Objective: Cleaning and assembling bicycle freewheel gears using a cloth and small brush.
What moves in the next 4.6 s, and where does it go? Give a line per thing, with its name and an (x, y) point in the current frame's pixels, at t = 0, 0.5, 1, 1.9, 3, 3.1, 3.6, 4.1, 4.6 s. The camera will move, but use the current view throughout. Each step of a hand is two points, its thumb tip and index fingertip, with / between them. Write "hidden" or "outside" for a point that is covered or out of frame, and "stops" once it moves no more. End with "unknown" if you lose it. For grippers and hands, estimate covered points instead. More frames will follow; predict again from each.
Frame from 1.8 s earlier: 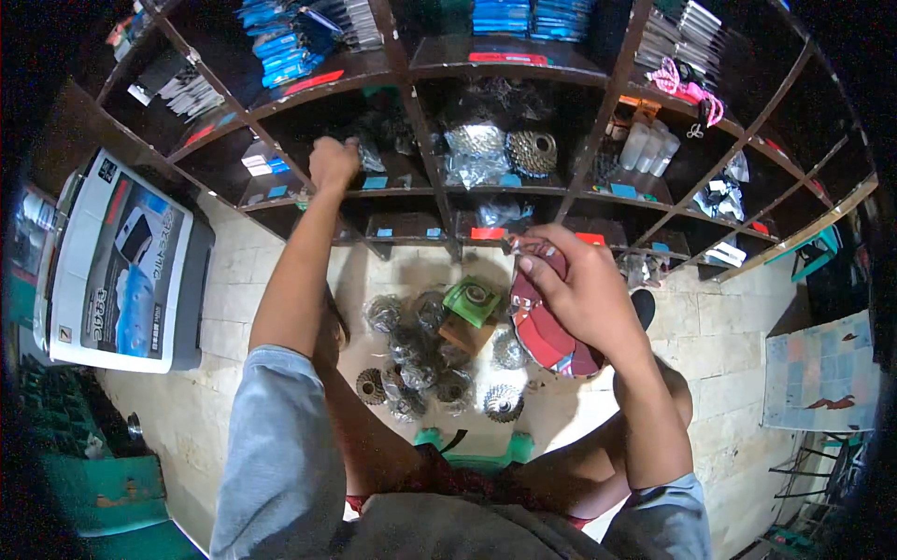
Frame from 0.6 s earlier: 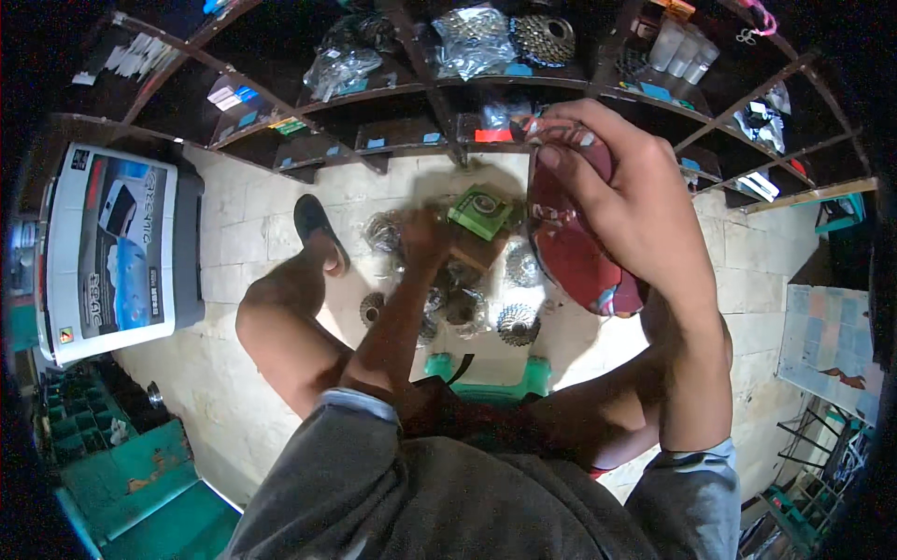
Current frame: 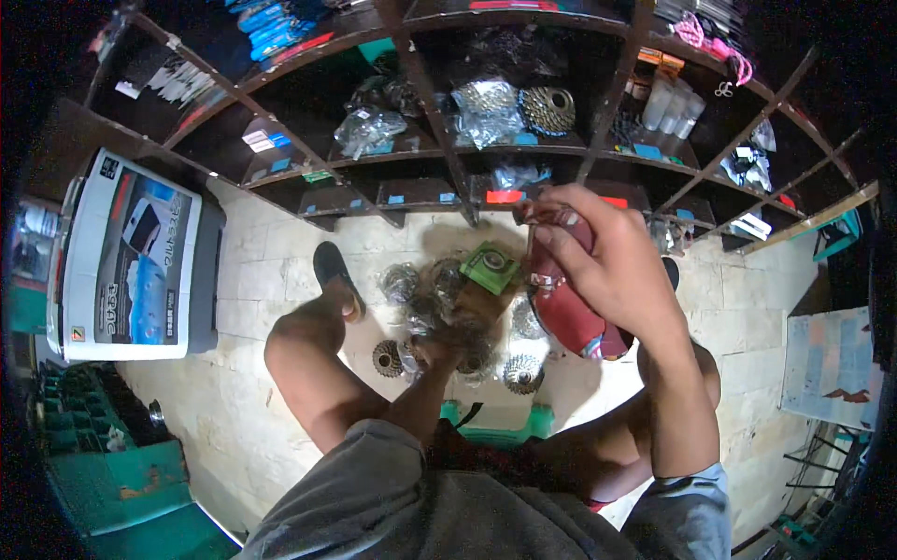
red patchwork cloth: (568, 301) (577, 261) (617, 246) (565, 281) (649, 259) (645, 259) (607, 266) (626, 269) (625, 272)
freewheel in clear plastic bag: (435, 344) (489, 258) (520, 299) (498, 259) (373, 116) (383, 110) (400, 129) stops
left hand: (466, 338)/(457, 323) (485, 267)/(479, 242) (509, 326)/(504, 259) (459, 218)/(530, 212) (398, 137)/(355, 111) (402, 130)/(368, 98) (413, 137)/(394, 104) (470, 294)/(465, 288) (517, 341)/(514, 325)
right hand: (551, 234)/(547, 208) (576, 185)/(575, 157) (638, 153)/(604, 151) (563, 201)/(558, 198) (656, 168)/(657, 162) (651, 171)/(655, 162) (603, 182)/(609, 162) (624, 177)/(632, 167) (624, 173)/(635, 163)

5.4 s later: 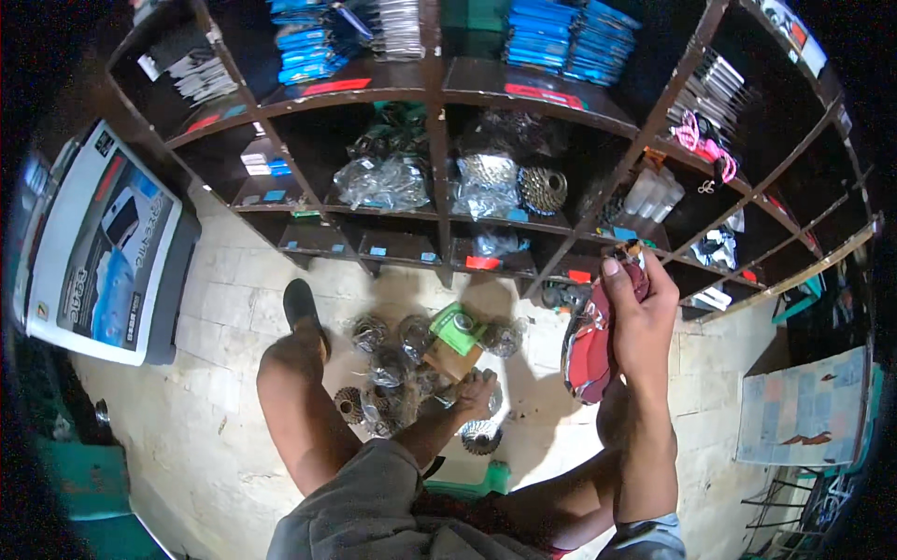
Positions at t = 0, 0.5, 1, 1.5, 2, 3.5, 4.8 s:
red patchwork cloth: (590, 340) (616, 336) (587, 357) (533, 368) (517, 362) (600, 354) (607, 353)
freewheel in clear plastic bag: (485, 396) (490, 363) (353, 158) hidden hidden hidden hidden
freewheel in clear plastic bag: (502, 337) (502, 337) (502, 337) (502, 337) hidden (506, 336) (378, 130)
left hand: (487, 405)/(491, 378) (499, 383)/(496, 351) (369, 151)/(342, 144) (397, 108)/(384, 99) (384, 111)/(377, 102) (511, 345)/(515, 321) (401, 133)/(364, 137)
right hand: (609, 260)/(609, 263) (637, 249)/(632, 249) (607, 271)/(608, 275) (526, 309)/(537, 305) (521, 321)/(524, 304) (633, 281)/(632, 288) (631, 269)/(626, 273)

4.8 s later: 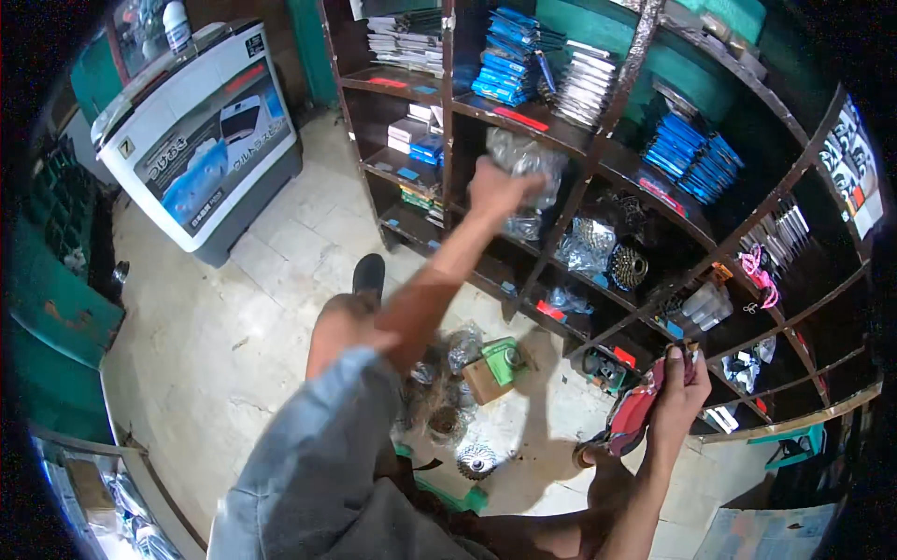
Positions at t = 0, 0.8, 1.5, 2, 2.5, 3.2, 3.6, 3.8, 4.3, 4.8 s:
red patchwork cloth: (635, 409) (619, 403) (615, 413) (606, 398) (658, 383) (562, 407) (602, 389) (633, 385) (635, 385) (595, 429)
freewheel in clear plastic bag: hidden hidden hidden (425, 370) (480, 319) (553, 368) (570, 365) (572, 361) (576, 403) (560, 403)
left hand: (542, 176)/(507, 164) (558, 140)/(548, 136) (433, 355)/(427, 352) (439, 366)/(422, 355) (498, 337)/(468, 299) (538, 414)/(583, 323) (575, 395)/(578, 378) (572, 379)/(574, 362) (539, 409)/(578, 380) (557, 395)/(577, 379)
right hand: (676, 348)/(671, 351) (642, 347)/(641, 357) (648, 350)/(646, 353) (637, 341)/(636, 351) (702, 333)/(690, 330) (581, 347)/(580, 359) (648, 330)/(627, 347) (690, 339)/(666, 345) (685, 356)/(656, 338) (594, 366)/(587, 368)

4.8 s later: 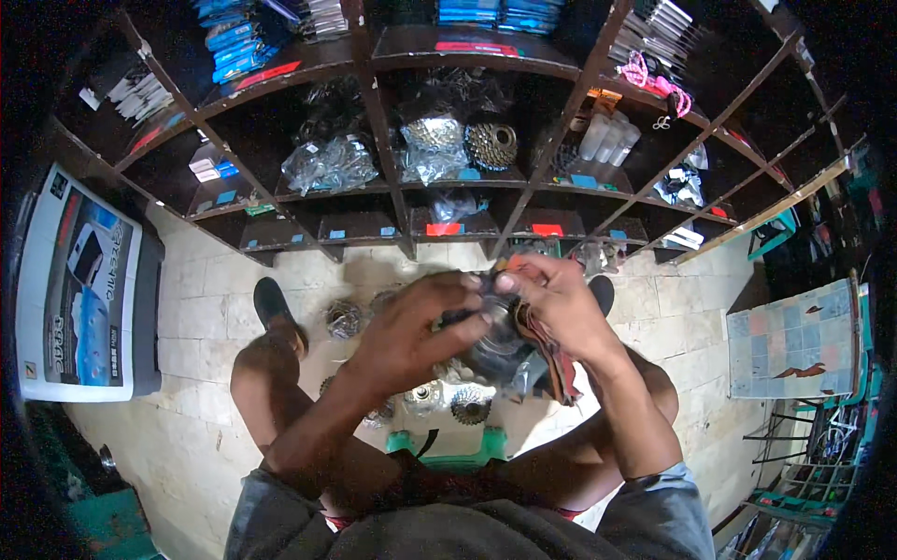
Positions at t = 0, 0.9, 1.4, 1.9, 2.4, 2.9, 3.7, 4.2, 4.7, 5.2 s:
red patchwork cloth: (547, 343) (533, 310) (536, 357) (529, 317) (526, 300) (522, 301) (502, 307) (499, 312) (519, 265) (499, 289)
freewheel in clear plastic bag: (493, 336) (317, 106) hidden hidden hidden hidden hidden hidden hidden hidden
freewheel in clear plastic bag: (343, 318) (343, 318) (343, 318) (343, 318) (344, 319) (349, 326) (350, 336) (346, 346) (364, 308) (465, 272)
left hand: (477, 340)/(488, 314) (325, 93)/(305, 105) (301, 100)/(284, 101) (311, 213)/(295, 209) (359, 324)/(342, 303) (354, 325)/(339, 316) (361, 341)/(339, 319) (353, 337)/(336, 324) (339, 292)/(360, 290) (494, 261)/(510, 242)
right hand: (506, 278)/(501, 282) (519, 254)/(520, 254) (510, 307)/(502, 291) (527, 263)/(528, 260) (552, 245)/(550, 250) (546, 240)/(545, 246) (518, 250)/(519, 254) (514, 252)/(517, 253) (546, 197)/(535, 204) (490, 266)/(490, 219)

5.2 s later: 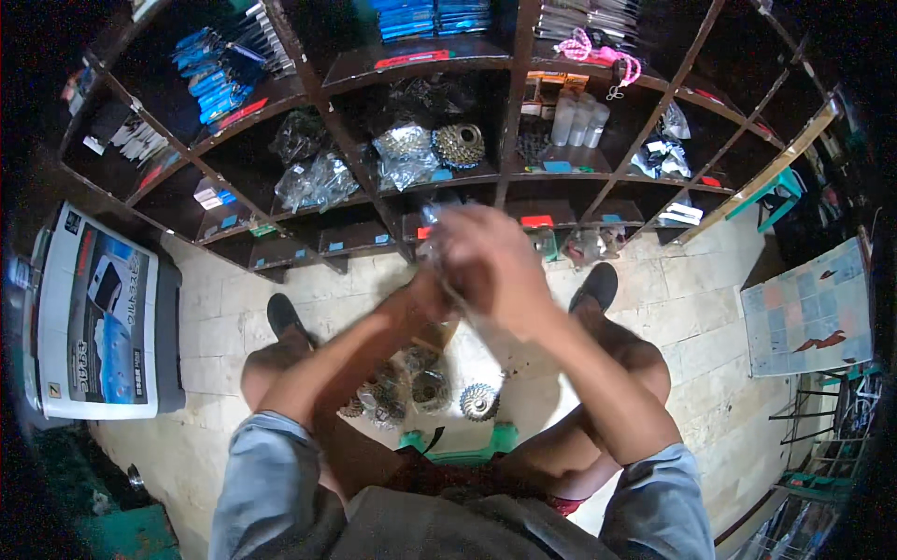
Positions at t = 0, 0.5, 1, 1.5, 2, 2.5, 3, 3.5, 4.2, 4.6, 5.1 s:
red patchwork cloth: (462, 277) (445, 254) (427, 288) (454, 291) (460, 258) (428, 272) (469, 301) (485, 331) (531, 244) (459, 261) (466, 280)
freewheel in clear plastic bag: (437, 266) (469, 329) (463, 361) (454, 346) (483, 358) (453, 331) (430, 291) (456, 265) (440, 282) (445, 300) (450, 319)
left hand: (470, 254)/(488, 235) (447, 293)/(475, 302) (444, 317)/(455, 312) (445, 309)/(471, 300) (464, 328)/(480, 325) (427, 293)/(451, 292) (416, 271)/(429, 254) (399, 236)/(406, 222) (405, 241)/(440, 243) (422, 269)/(447, 247) (458, 292)/(451, 274)
right hand: (453, 256)/(446, 212) (453, 213)/(457, 215) (432, 293)/(429, 260) (456, 259)/(451, 232) (474, 226)/(474, 240) (442, 274)/(442, 271) (443, 254)/(451, 258) (478, 259)/(464, 231) (574, 184)/(560, 192) (406, 340)/(369, 295) (464, 248)/(470, 243)

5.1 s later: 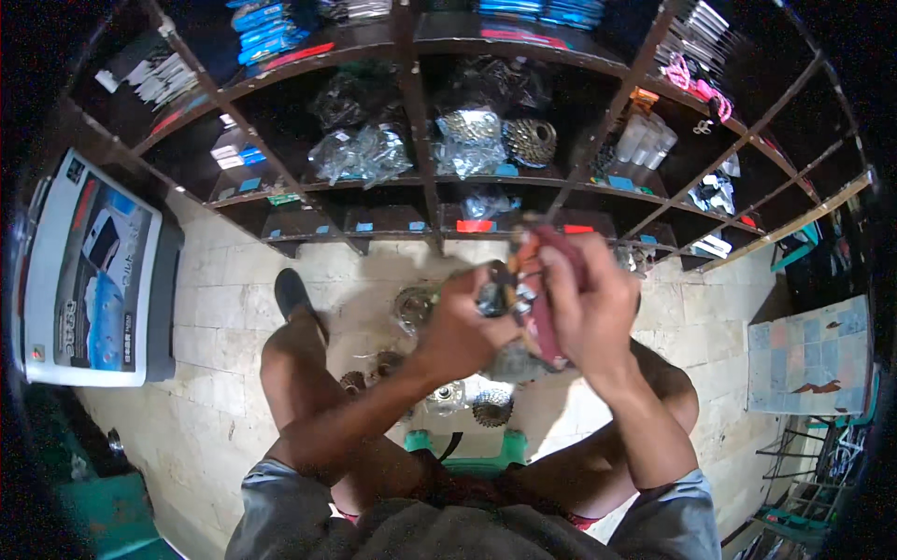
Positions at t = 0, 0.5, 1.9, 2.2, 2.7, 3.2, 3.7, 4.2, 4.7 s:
red patchwork cloth: (544, 294) (599, 279) (547, 315) (525, 329) (529, 323) (539, 318) (526, 323) (513, 331) (509, 335)
freewheel in clear plastic bag: (505, 329) (363, 165) hidden hidden hidden hidden hidden hidden hidden
dark freewheel in clear plastic bag: (393, 376) (393, 376) (391, 368) (393, 365) (395, 368) (394, 367) (393, 367) (394, 360) (396, 354)
left hand: (526, 304)/(517, 282) (311, 154)/(334, 144) (393, 371)/(378, 362) (406, 367)/(380, 351) (397, 369)/(377, 353) (405, 367)/(391, 351) (396, 371)/(385, 368) (398, 357)/(392, 351) (381, 346)/(373, 359)
right hand: (548, 259)/(552, 254) (613, 218)/(601, 214) (534, 267)/(543, 265) (513, 288)/(522, 280) (515, 274)/(523, 265) (530, 264)/(541, 252) (514, 274)/(524, 260) (505, 279)/(512, 268) (496, 287)/(504, 278)

